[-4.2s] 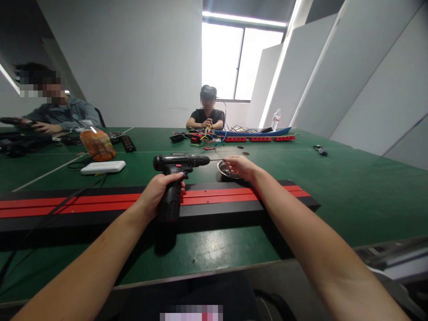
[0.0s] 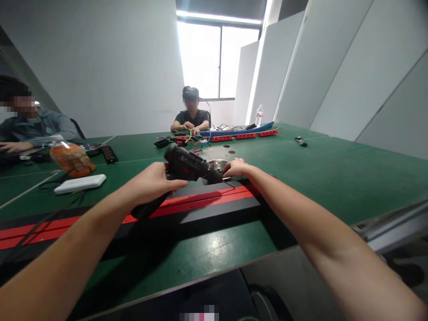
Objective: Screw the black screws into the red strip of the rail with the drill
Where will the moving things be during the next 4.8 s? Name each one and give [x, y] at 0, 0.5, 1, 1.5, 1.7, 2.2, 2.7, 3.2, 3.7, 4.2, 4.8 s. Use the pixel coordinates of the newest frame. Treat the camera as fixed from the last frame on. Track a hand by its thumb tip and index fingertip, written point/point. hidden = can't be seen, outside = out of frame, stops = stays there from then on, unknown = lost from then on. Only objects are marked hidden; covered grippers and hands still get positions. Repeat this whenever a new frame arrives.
black cordless drill: [179, 172] [150, 185] [150, 186] [152, 186] stops
left hand: [188, 183]/[181, 182] [160, 187]/[159, 191] [160, 186]/[159, 190] [162, 188]/[161, 192] stops

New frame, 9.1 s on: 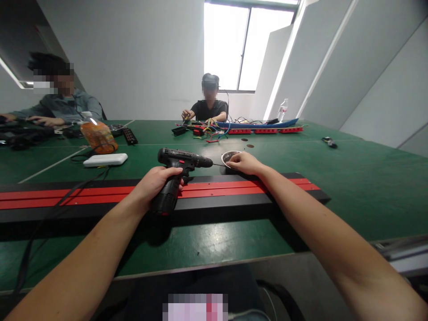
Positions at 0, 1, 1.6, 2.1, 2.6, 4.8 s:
black cordless drill: [176, 169] [176, 169] [175, 170] [176, 170] [177, 170] [210, 121]
left hand: [184, 171]/[183, 177] [184, 172]/[184, 177] [184, 171]/[183, 176] [184, 172]/[183, 177] [185, 172]/[184, 178] [210, 134]/[182, 121]
right hand: [227, 164]/[230, 169] [229, 163]/[232, 169] [230, 160]/[230, 165] [230, 158]/[227, 163] [228, 158]/[227, 164] [235, 170]/[233, 168]

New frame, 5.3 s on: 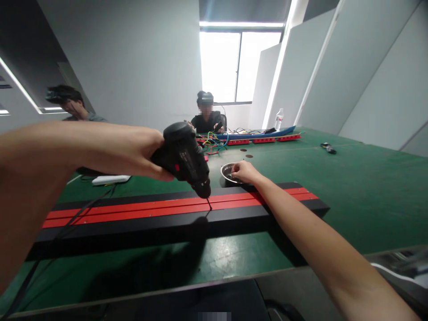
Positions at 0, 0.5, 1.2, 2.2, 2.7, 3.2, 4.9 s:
black cordless drill: [178, 153] [151, 164] [172, 180] [175, 183] [175, 183] [175, 183] [202, 138]
small black screw: [218, 198] [222, 188] [223, 160] [227, 166] [226, 167] [226, 167] hidden
right hand: [233, 176]/[233, 176] [230, 172]/[235, 175] [226, 164]/[228, 170] [227, 163]/[231, 172] [227, 164]/[229, 173] [226, 165]/[228, 174] [238, 170]/[239, 171]

